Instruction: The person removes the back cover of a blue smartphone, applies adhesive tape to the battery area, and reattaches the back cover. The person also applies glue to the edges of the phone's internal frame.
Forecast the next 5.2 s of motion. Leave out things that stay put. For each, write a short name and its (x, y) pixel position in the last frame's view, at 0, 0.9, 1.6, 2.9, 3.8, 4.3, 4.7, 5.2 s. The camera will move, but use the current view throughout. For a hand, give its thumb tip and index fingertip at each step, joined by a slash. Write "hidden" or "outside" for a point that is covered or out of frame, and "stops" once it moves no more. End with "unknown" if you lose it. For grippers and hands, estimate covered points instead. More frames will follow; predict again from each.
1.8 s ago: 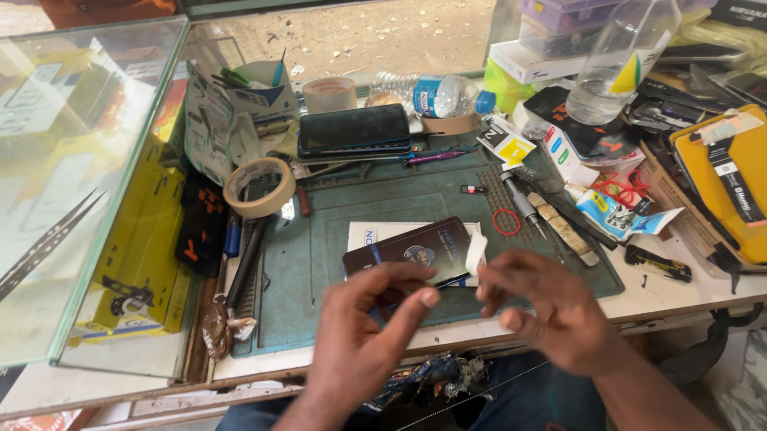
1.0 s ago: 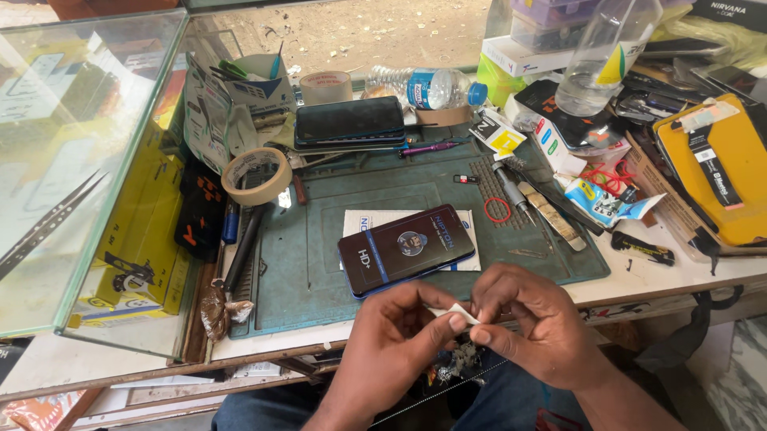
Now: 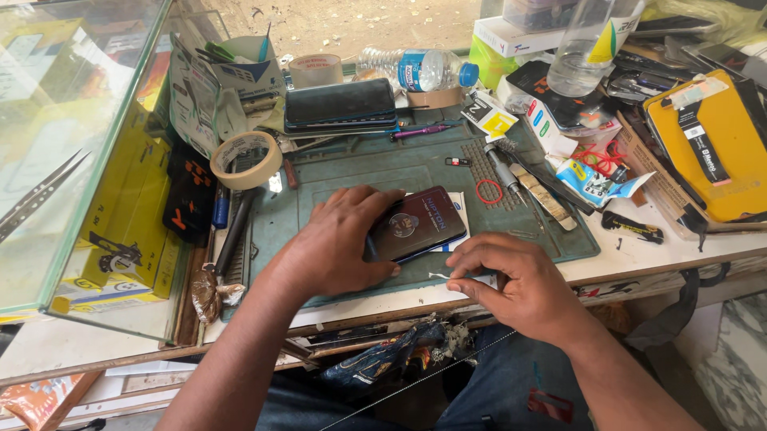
black smartphone body with display: (401, 229) (404, 219) (400, 202) (394, 209) stops
blue phone back cover: (405, 238) (407, 229) (402, 211) (396, 219) stops
small strip of masking tape: (441, 277) (450, 254) (443, 195) (425, 147) (439, 161) (437, 163) stops
left hand: (390, 274)/(393, 189) (386, 263)/(384, 179) (378, 241)/(382, 172) (350, 264)/(343, 184) (345, 255)/(342, 180) (347, 256)/(342, 183) (349, 260)/(344, 192) (350, 258)/(348, 193)
right hand: (453, 287)/(457, 275) (463, 275)/(465, 261) (451, 228)/(454, 201) (452, 227)/(439, 151) (449, 221)/(450, 158) (448, 224)/(445, 156) stops

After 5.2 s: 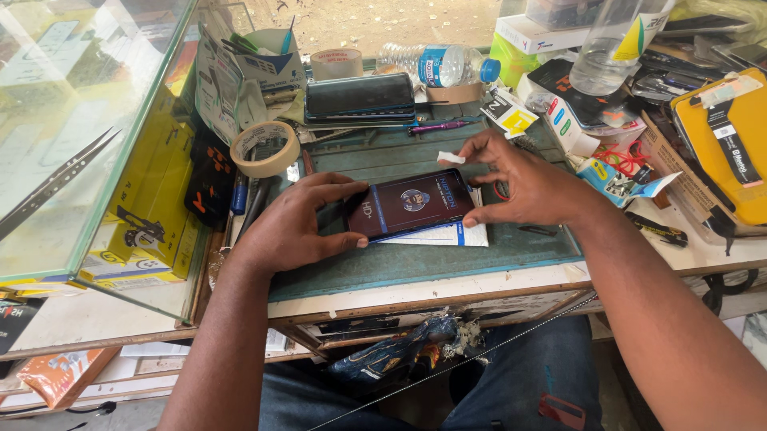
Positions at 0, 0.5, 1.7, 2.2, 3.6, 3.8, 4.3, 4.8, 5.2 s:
black smartphone body with display: (409, 205) (414, 203) (431, 210) (424, 221) (425, 229) (428, 221) (424, 221) (406, 212) (402, 206)
blue phone back cover: (411, 214) (416, 213) (429, 204) (416, 203) (413, 204) (416, 194) (431, 185) (436, 184) (439, 182)
small strip of masking tape: (451, 157) (469, 186) (443, 128) (506, 178) hidden hidden (481, 146) (480, 137) (480, 143)
left hand: (366, 248)/(366, 184) (385, 234)/(383, 173) (386, 238)/(380, 205) (343, 231)/(373, 189) (385, 220)/(410, 187) (386, 216)/(414, 196) (382, 217)/(410, 195) (372, 200)/(398, 187) (376, 189)/(384, 175)
right hand: (467, 222)/(462, 151) (476, 215)/(481, 183) (461, 225)/(456, 141) (478, 225)/(490, 197) (455, 237)/(477, 147) (467, 218)/(477, 144) (479, 202)/(482, 143) (483, 199)/(482, 148) (484, 200)/(482, 154)

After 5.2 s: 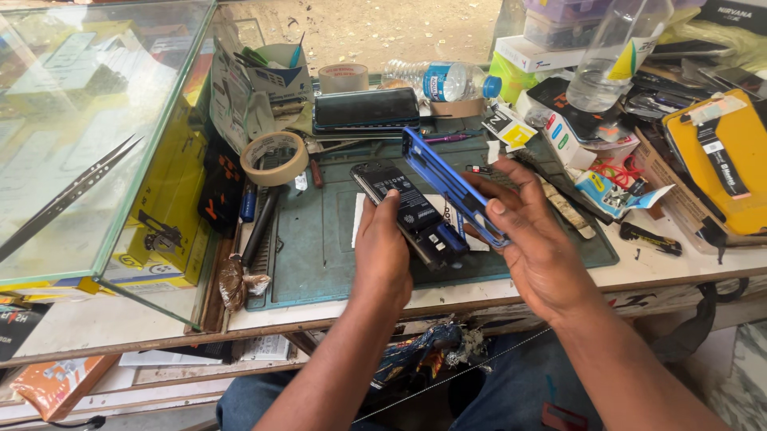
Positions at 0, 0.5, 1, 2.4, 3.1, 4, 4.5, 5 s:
black smartphone body with display: (410, 213) (412, 210) (412, 227) (401, 227) (401, 227) (404, 214) (398, 213) (404, 214)
blue phone back cover: (453, 188) (431, 182) (427, 207) (417, 218) (423, 199) (421, 203) (414, 205) (414, 206)
small strip of masking tape: (493, 151) (483, 147) (474, 154) (464, 153) (459, 155) (468, 177) (467, 213) (439, 215)
left hand: (390, 195)/(396, 182) (399, 187)/(362, 155) (396, 193)/(372, 158) (391, 217)/(378, 187) (437, 217)/(409, 185) (446, 249)/(407, 159) (389, 259)/(409, 167) (397, 249)/(404, 210)
right hand: (498, 205)/(494, 162) (465, 212)/(480, 158) (435, 234)/(473, 168) (446, 245)/(465, 168) (461, 237)/(462, 170) (482, 226)/(477, 193) (470, 234)/(476, 229) (444, 232)/(450, 221)

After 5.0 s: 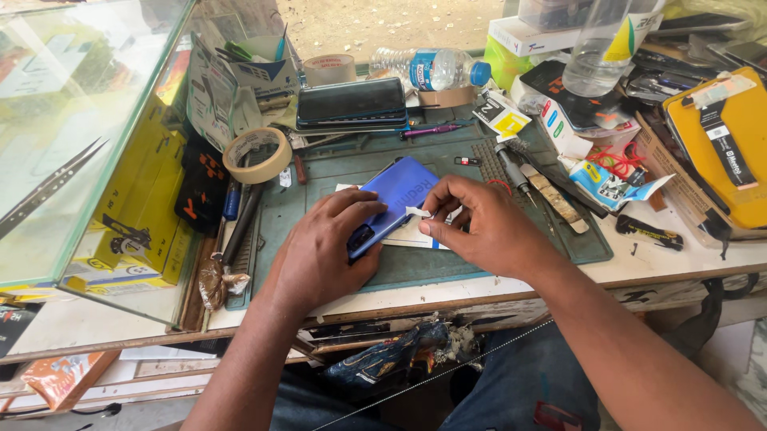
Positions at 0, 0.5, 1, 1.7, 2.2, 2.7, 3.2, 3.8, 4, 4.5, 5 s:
small strip of masking tape: (418, 212) (400, 233) (393, 230) (391, 222) stops
right hand: (423, 230)/(430, 218) (413, 235)/(413, 236) (406, 229)/(409, 230) (403, 220)/(406, 220) (400, 218)/(406, 219) (398, 219)/(407, 220) (397, 218)/(406, 220) (400, 216)/(422, 195) (407, 207)/(423, 193) (395, 212)/(420, 194) (400, 208)/(420, 208)

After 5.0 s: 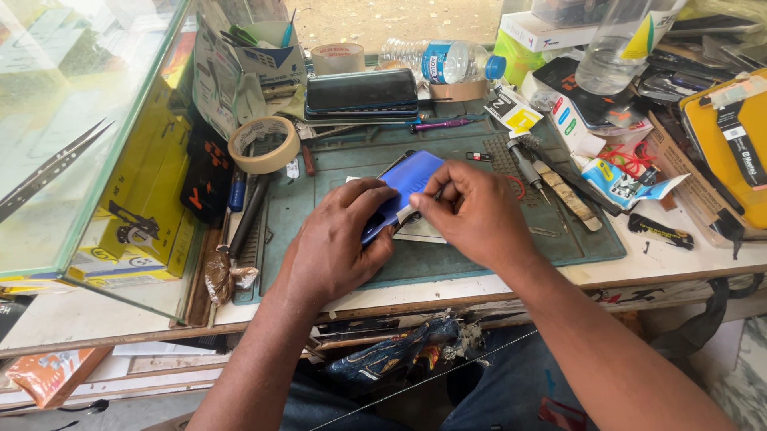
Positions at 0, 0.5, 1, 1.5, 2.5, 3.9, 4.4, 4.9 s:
right hand: (415, 201)/(436, 202) (418, 213)/(411, 202) (405, 224)/(397, 212) (398, 217)/(402, 200) (440, 222)/(447, 218) (413, 208)/(402, 216) (415, 209)/(406, 219) (406, 206)/(399, 219)

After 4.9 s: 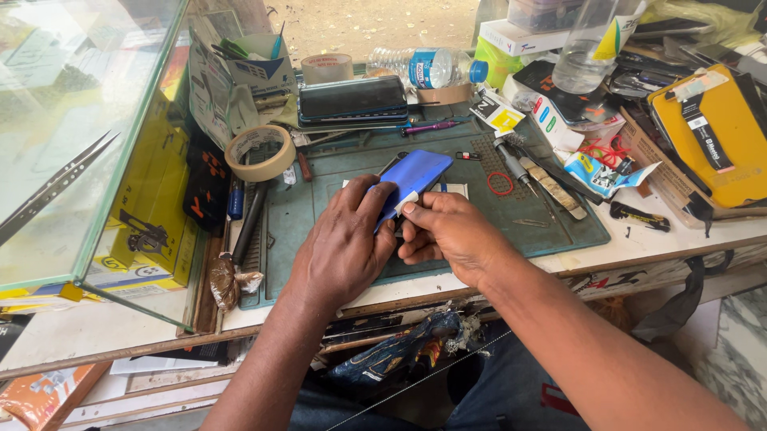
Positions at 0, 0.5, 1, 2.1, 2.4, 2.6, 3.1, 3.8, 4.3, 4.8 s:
left hand: (389, 225)/(389, 185) (390, 223)/(389, 186) (391, 225)/(389, 186) (394, 224)/(390, 185) (393, 219)/(390, 181) (393, 220)/(390, 180) (392, 219)/(391, 181) (392, 216)/(389, 181) (395, 216)/(390, 181) (392, 220)/(377, 157)
right hand: (407, 204)/(401, 217) (414, 205)/(402, 212) (413, 206)/(401, 216) (412, 201)/(400, 216) (418, 205)/(403, 214) (439, 197)/(439, 192) (417, 204)/(415, 183) (415, 219)/(418, 188) (401, 212)/(413, 190) (441, 207)/(393, 157)

